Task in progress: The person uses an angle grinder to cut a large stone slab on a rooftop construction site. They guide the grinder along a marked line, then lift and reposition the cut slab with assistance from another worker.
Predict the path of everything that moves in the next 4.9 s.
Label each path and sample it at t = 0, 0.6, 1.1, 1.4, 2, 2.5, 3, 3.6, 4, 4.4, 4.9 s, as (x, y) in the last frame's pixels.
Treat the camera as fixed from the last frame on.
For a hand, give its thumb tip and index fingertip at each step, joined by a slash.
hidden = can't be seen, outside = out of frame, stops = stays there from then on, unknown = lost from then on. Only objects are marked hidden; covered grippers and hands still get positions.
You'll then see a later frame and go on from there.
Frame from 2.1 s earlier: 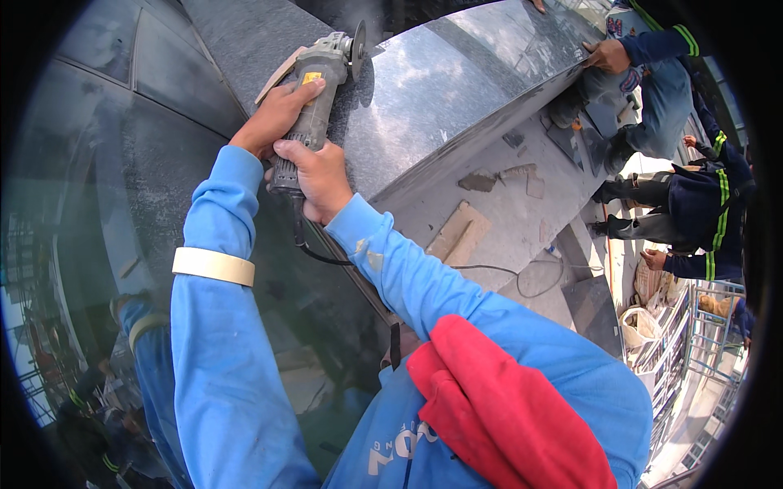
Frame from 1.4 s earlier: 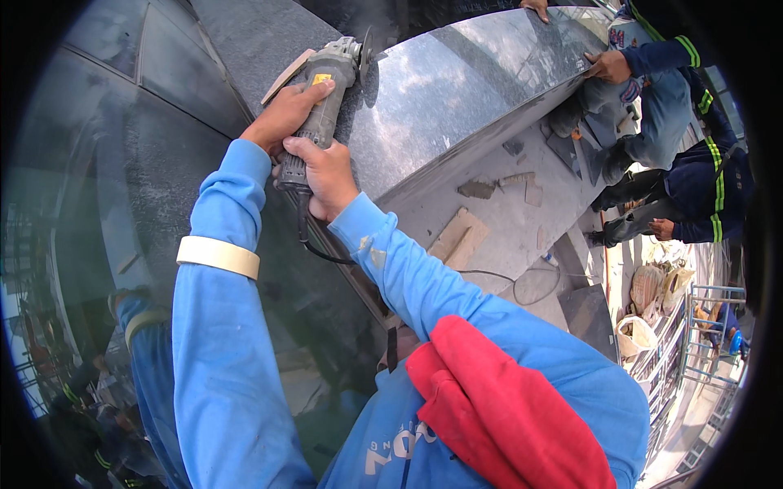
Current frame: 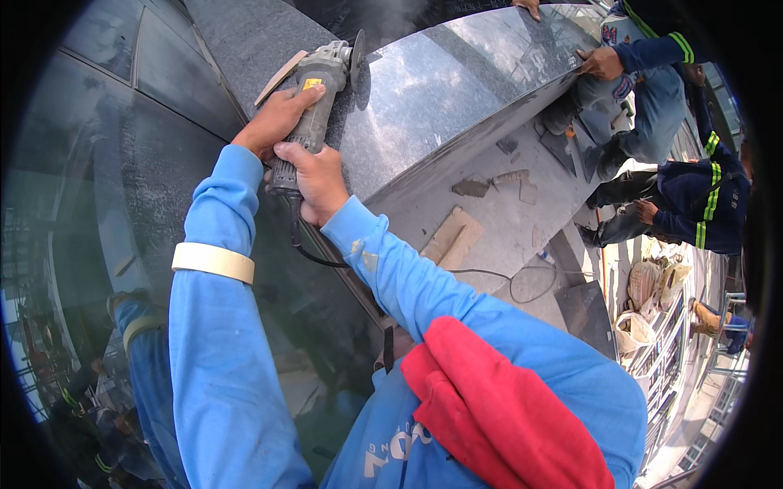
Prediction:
left hand: (322, 87)/(319, 105) (318, 93)/(316, 112) (320, 90)/(316, 110) (317, 93)/(315, 111) (317, 95)/(315, 112) (319, 94)/(317, 111) (312, 98)/(310, 116) (315, 97)/(313, 114) (315, 96)/(312, 114) (312, 100)/(308, 117) (320, 96)/(315, 116)

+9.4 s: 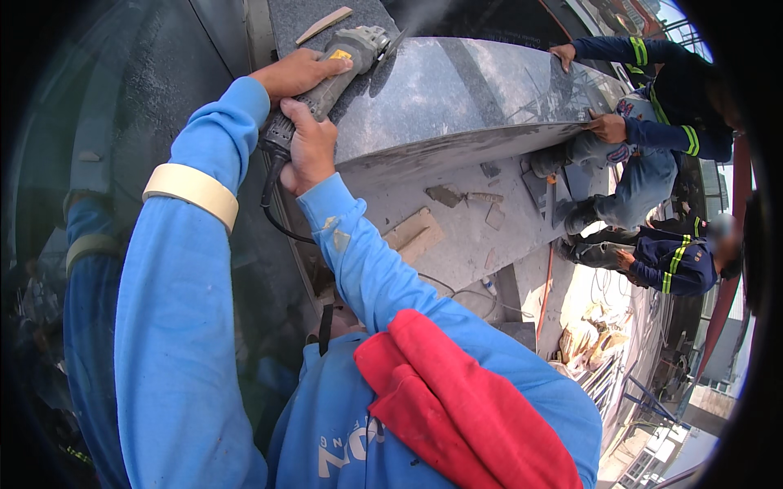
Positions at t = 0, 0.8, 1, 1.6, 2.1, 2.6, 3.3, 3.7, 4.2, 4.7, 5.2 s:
left hand: (351, 66)/(334, 79) (341, 72)/(331, 82) (341, 71)/(330, 81) (346, 69)/(331, 80) (344, 69)/(329, 84) (342, 69)/(327, 83) (340, 71)/(327, 81) stops
right hand: (287, 102)/(287, 97) (278, 113)/(278, 106) (278, 110)/(278, 104) (283, 107)/(283, 101) (278, 110)/(278, 103) (277, 110)/(277, 104) (278, 109)/(278, 103) (272, 113)/(274, 107) (273, 112)/(276, 105) (272, 113)/(273, 106) (266, 119)/(270, 109)

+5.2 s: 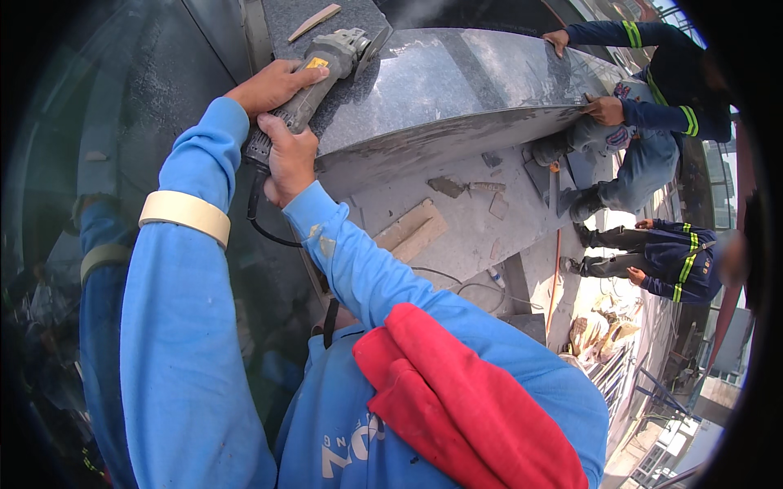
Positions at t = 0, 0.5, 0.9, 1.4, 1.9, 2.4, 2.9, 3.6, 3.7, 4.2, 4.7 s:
gray corded angle grinder: (310, 88) (311, 87) (308, 89) (307, 92) (308, 92) (304, 93) (304, 93) (301, 46) (319, 51) (406, 165) (498, 259)
left hand: (327, 72)/(316, 88) (327, 74)/(317, 85) (327, 73)/(316, 87) (324, 77)/(314, 90) (326, 76)/(314, 92) (322, 79)/(312, 90) (323, 78)/(311, 91) (300, 27)/(309, 47) (323, 39)/(331, 55) (439, 193)/(417, 164) (497, 285)/(479, 243)

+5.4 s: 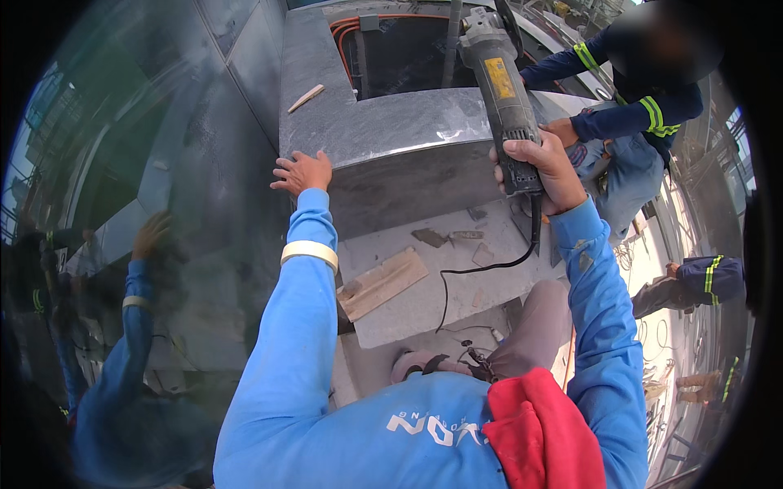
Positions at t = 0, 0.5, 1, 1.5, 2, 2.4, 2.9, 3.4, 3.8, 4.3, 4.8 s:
gray corded angle grinder: (502, 95) (485, 77) (391, 64) (393, 65) (361, 82) (342, 87) (340, 162) (328, 173) (324, 177) (326, 171) (360, 272)
left hand: (318, 153)/(290, 152) (323, 147)/(294, 141) (329, 164)/(299, 150) (338, 156)/(304, 148) (345, 151)/(310, 146) (341, 151)/(312, 151) (304, 204)/(316, 176) (300, 200)/(299, 194) (296, 210)/(290, 203) (298, 208)/(298, 188) (411, 273)/(429, 263)
right hand: (508, 144)/(503, 140) (486, 93)/(479, 96) (412, 79)/(407, 87) (425, 74)/(423, 87) (389, 92)/(394, 105) (376, 94)/(375, 103) (403, 116)/(388, 138) (373, 149)/(353, 143) (372, 149)/(351, 152) (375, 136)/(354, 148) (398, 260)/(390, 251)

